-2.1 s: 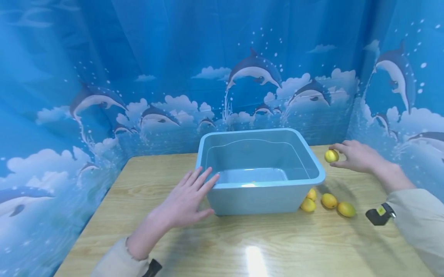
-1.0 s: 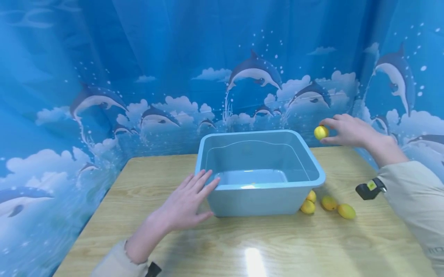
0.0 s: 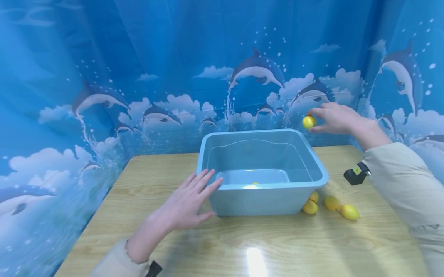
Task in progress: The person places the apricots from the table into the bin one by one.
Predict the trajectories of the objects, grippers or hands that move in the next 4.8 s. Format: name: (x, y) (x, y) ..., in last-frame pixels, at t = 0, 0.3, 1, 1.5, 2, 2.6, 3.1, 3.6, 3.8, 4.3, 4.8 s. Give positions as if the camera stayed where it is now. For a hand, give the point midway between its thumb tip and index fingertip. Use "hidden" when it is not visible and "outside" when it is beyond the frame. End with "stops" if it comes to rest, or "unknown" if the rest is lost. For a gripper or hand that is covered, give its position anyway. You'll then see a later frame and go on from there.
yellow apricot: (309, 122) (300, 123) (271, 182) stops
right hand: (307, 124) (300, 124) (302, 128) (314, 139) (329, 151) (329, 173) (319, 186) (313, 192) (312, 194) stops

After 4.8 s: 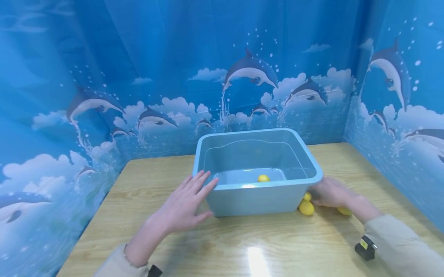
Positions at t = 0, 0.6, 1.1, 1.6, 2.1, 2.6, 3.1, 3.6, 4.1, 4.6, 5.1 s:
yellow apricot: (307, 197) (306, 197) (311, 195) (321, 186) (328, 178) (332, 164) (332, 153) (321, 137) (300, 125) (287, 127) (262, 173)
right hand: (306, 193) (304, 195) (308, 194) (319, 187) (325, 180) (331, 167) (331, 155) (319, 138) (299, 127) (286, 129) (291, 131)

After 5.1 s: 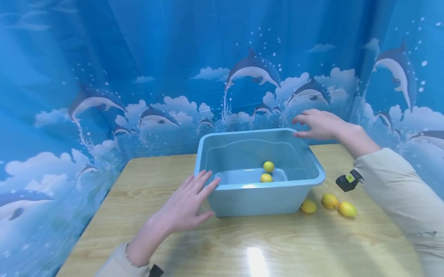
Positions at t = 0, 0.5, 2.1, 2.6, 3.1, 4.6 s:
right hand: (294, 131) (320, 145) unknown

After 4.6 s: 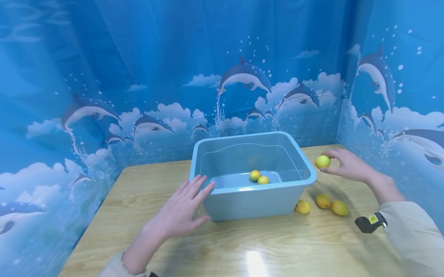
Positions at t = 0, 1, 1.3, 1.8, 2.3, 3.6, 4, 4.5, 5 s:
yellow apricot: (323, 162) (310, 131) (299, 126) (283, 126) (274, 136) (268, 176) stops
right hand: (320, 163) (307, 132) (297, 127) (282, 128) (275, 130) (319, 152) (326, 166) (325, 180) (326, 191)

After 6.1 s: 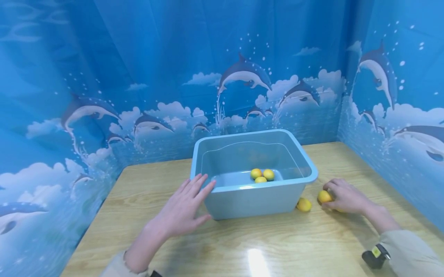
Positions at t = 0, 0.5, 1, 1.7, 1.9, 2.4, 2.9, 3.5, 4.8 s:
yellow apricot: (325, 197) (330, 190) (334, 181) (332, 156) (331, 151) (316, 136) (294, 128) (283, 128) (271, 170)
right hand: (322, 199) (327, 192) (332, 183) (330, 157) (328, 152) (313, 137) (292, 131) (281, 129) (322, 155)

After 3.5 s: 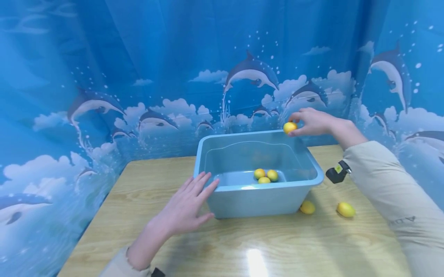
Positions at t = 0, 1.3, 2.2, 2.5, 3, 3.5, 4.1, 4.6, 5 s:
yellow apricot: (290, 129) (276, 171) stops
yellow apricot: (307, 207) (307, 207) (307, 207) (307, 207) (308, 209) (312, 214) (328, 202) (335, 185) (339, 168)
right hand: (288, 130) (329, 158) (321, 199) (312, 205) (308, 210) (310, 214) (326, 204) (334, 188) (338, 170)

